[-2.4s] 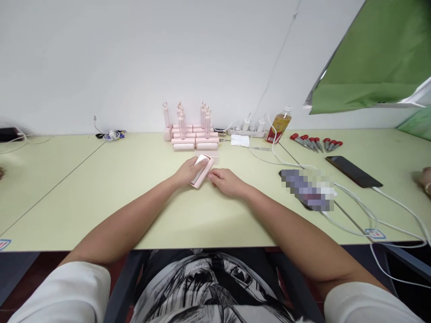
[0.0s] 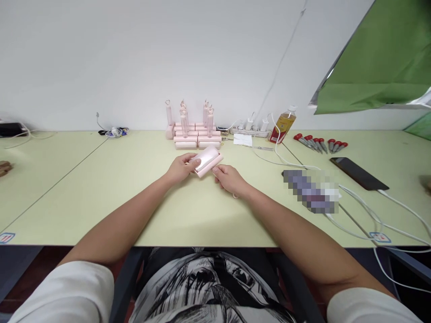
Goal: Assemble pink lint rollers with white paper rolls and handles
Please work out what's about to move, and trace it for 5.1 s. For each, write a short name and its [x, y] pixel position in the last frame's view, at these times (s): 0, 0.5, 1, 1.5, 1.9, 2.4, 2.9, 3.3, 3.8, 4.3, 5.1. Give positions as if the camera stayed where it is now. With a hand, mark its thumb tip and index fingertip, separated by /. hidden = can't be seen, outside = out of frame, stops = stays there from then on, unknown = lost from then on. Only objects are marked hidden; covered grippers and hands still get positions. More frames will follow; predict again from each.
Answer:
pink lint roller: [211, 165] [210, 167] [209, 168] [149, 146] [153, 130] [158, 124] stops
pink lint roller frame: [186, 139] [186, 139] [186, 139] [186, 139] [186, 139] [186, 139] [186, 139] [188, 142] [204, 161] [187, 153] [212, 176]
translucent roller cover: [187, 144] [187, 144] [187, 144] [187, 144] [187, 144] [187, 144] [187, 144] [188, 147] [214, 167] [216, 166] [210, 162]
white paper roll: hidden hidden hidden hidden hidden hidden hidden hidden [210, 167] [192, 160] [207, 167]
clear pink handle tube: [185, 127] [185, 127] [185, 127] [185, 127] [185, 127] [185, 127] [185, 127] [182, 129] [185, 147] [167, 140] [224, 190]
pink heart handle cap: hidden hidden hidden hidden hidden hidden hidden hidden [171, 139] [157, 129] [236, 207]
left hand: [201, 159]/[201, 158] [204, 163]/[204, 158] [202, 175]/[204, 162] [150, 157]/[145, 150] [158, 135]/[150, 135] [159, 129]/[156, 127] [168, 117]/[166, 112] [185, 141]/[181, 142] [202, 153]/[197, 156] [183, 145]/[179, 149] [206, 168]/[205, 157]
right hand: [214, 169]/[215, 178] [212, 171]/[215, 179] [213, 164]/[207, 174] [207, 174]/[206, 180] [206, 177]/[206, 183] [207, 179]/[206, 186] [206, 181]/[206, 186] [205, 180]/[206, 183] [207, 171]/[207, 167] [219, 172]/[219, 160] [215, 169]/[215, 163]

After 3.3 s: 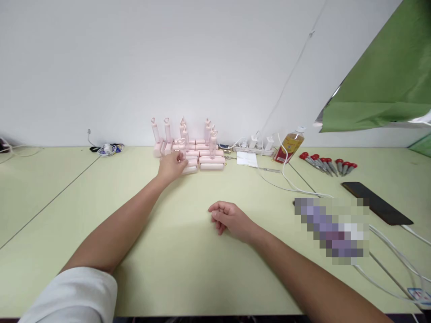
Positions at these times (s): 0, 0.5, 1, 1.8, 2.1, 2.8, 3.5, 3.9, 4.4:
pink lint roller frame: [189, 163] [209, 196] [190, 188] [218, 216] [209, 223] [212, 230] [213, 231] [210, 231] [206, 236]
translucent roller cover: [189, 170] [221, 205] [220, 196] [220, 209] [219, 220] stops
white paper roll: hidden [216, 201] [195, 193] [212, 200] [210, 204] [211, 208] [211, 207] [208, 199] [205, 200]
clear pink handle tube: [183, 151] [188, 184] [167, 177] [232, 231] [218, 245] [213, 252] [215, 249] stops
pink heart handle cap: hidden [171, 173] [155, 164] [247, 251] [226, 270] [216, 278] [221, 277] [219, 275] [224, 271]
left hand: [185, 162]/[181, 163] [206, 187]/[200, 186] [185, 176]/[180, 179] [211, 203]/[209, 187] [213, 205]/[211, 202] [216, 211]/[216, 204] [216, 205]/[215, 204] [209, 193]/[208, 196] [208, 210]/[208, 195]
right hand: [209, 214]/[210, 214] [213, 207]/[211, 196] [224, 198]/[223, 183] [220, 200]/[220, 191] [214, 205]/[221, 198] [213, 212]/[224, 202] [216, 209]/[224, 199] [214, 208]/[221, 202] [222, 203]/[215, 187]

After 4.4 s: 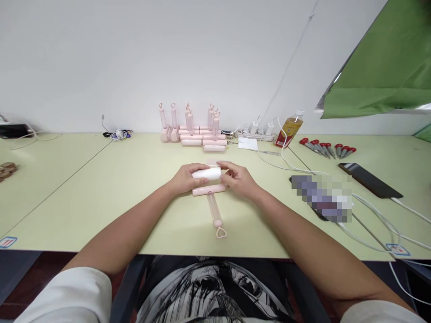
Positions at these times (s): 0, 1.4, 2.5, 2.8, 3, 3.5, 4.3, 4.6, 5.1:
pink lint roller frame: [209, 190] [209, 190] [209, 190] [209, 190] [209, 190] [209, 190] [211, 177] [204, 182] [204, 182]
white paper roll: [207, 174] [207, 171] [244, 159] [241, 160] [235, 157] stops
clear pink handle tube: [214, 208] [214, 208] [214, 208] [214, 208] [214, 208] [214, 208] [218, 195] [212, 182] [212, 182]
pink heart handle cap: [220, 230] [220, 230] [220, 230] [220, 230] [220, 230] [220, 230] [231, 213] hidden hidden
pink round end cap: hidden [190, 166] [195, 172] [198, 175] [203, 175] [207, 176] hidden hidden hidden
left hand: [209, 181]/[210, 171] [203, 162]/[188, 163] [201, 180]/[199, 172] [198, 183]/[202, 174] [200, 180]/[204, 174] [205, 179]/[206, 177] [211, 181]/[201, 185] [209, 171]/[206, 171] [210, 181]/[210, 180]
right hand: [222, 177]/[216, 164] [222, 174]/[217, 166] [250, 150]/[252, 143] [238, 157]/[243, 147] [231, 161]/[234, 154] [228, 172]/[221, 173] [213, 182]/[224, 187] [214, 191]/[212, 189] [215, 189]/[211, 187]

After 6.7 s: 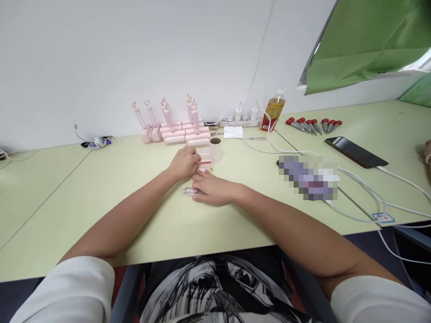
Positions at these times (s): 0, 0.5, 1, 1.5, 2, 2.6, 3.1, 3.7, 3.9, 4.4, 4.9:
clear pink handle tube: [191, 191] [192, 185] [196, 187] [197, 186] [196, 186] [197, 183] [198, 181] [196, 181] [192, 178] [178, 174] [196, 155]
pink heart handle cap: hidden hidden hidden hidden hidden hidden [204, 179] [202, 178] [205, 175] [225, 161] hidden
left hand: [196, 164]/[199, 163] [198, 157]/[198, 148] [196, 175]/[191, 175] [193, 166]/[190, 171] [196, 162]/[196, 151] [197, 172]/[199, 164] [196, 184]/[196, 184] [203, 185]/[200, 182] [197, 182]/[198, 179] [182, 164]/[181, 162] [190, 169]/[180, 168]
right hand: [192, 199]/[197, 198] [193, 193]/[197, 192] [199, 194]/[203, 195] [199, 193]/[203, 194] [196, 193]/[200, 192] [197, 184]/[201, 185] [194, 181]/[204, 185] [197, 175]/[210, 188] [198, 176]/[210, 185] [223, 166]/[230, 168] [207, 169]/[208, 156]

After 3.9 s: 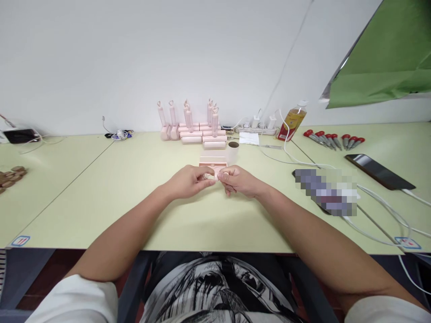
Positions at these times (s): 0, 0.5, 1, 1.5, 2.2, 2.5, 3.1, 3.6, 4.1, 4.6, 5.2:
clear pink handle tube: [208, 177] [195, 171] [215, 154] [230, 162] stops
pink heart handle cap: [222, 175] [239, 164] hidden hidden hidden hidden hidden hidden hidden hidden hidden
pink lint roller with heart handle: [191, 133] [191, 133] [191, 133] [191, 133] [190, 128] [190, 130] [193, 130] [205, 180] [203, 199] [206, 183] [205, 200]
translucent roller cover: [192, 140] [192, 140] [192, 140] [192, 140] hidden hidden [193, 140] [183, 179] [184, 158] [179, 160] [179, 160]
white paper roll: hidden hidden hidden hidden hidden hidden hidden [191, 178] [191, 198] [195, 179] [204, 185]
left hand: [213, 181]/[213, 178] [201, 162]/[199, 160] [209, 167]/[198, 166] [213, 174]/[206, 176] [207, 140]/[206, 139] [210, 148]/[206, 139] [185, 141]/[182, 128] [200, 182]/[205, 144] [183, 167]/[186, 152] [197, 159]/[202, 164] [209, 193]/[212, 187]
right hand: [216, 174]/[226, 185] [236, 169]/[244, 172] [224, 169]/[224, 157] [231, 163]/[240, 166] [230, 160]/[238, 156] [233, 156]/[238, 159] [235, 148]/[226, 158] [220, 193]/[202, 181] [219, 213]/[199, 201] [211, 191]/[204, 184] [214, 189]/[216, 180]

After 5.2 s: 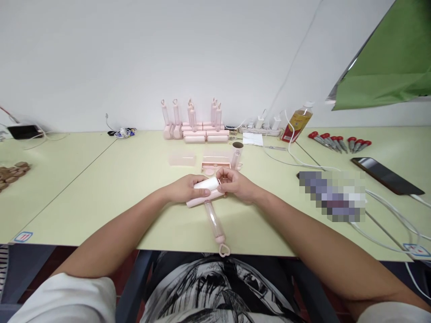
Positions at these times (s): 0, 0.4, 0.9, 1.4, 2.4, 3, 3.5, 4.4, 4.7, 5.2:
white paper roll: [207, 185] [205, 187] [207, 181] [210, 179] [205, 167] [205, 168] [204, 167] [204, 171] [201, 166] [204, 167]
left hand: [211, 194]/[215, 188] [209, 196]/[214, 190] [213, 187]/[213, 181] [216, 184]/[215, 178] [200, 171]/[187, 159] [200, 170]/[186, 160] [199, 169]/[186, 157] [200, 172]/[183, 160] [196, 163]/[180, 158] [199, 164]/[186, 159]
right hand: [217, 190]/[219, 180] [215, 192]/[220, 181] [219, 184]/[224, 177] [223, 184]/[215, 173] [219, 176]/[216, 163] [219, 174]/[215, 162] [219, 176]/[213, 165] [219, 178]/[211, 171] [222, 173]/[214, 160] [219, 174]/[215, 165]

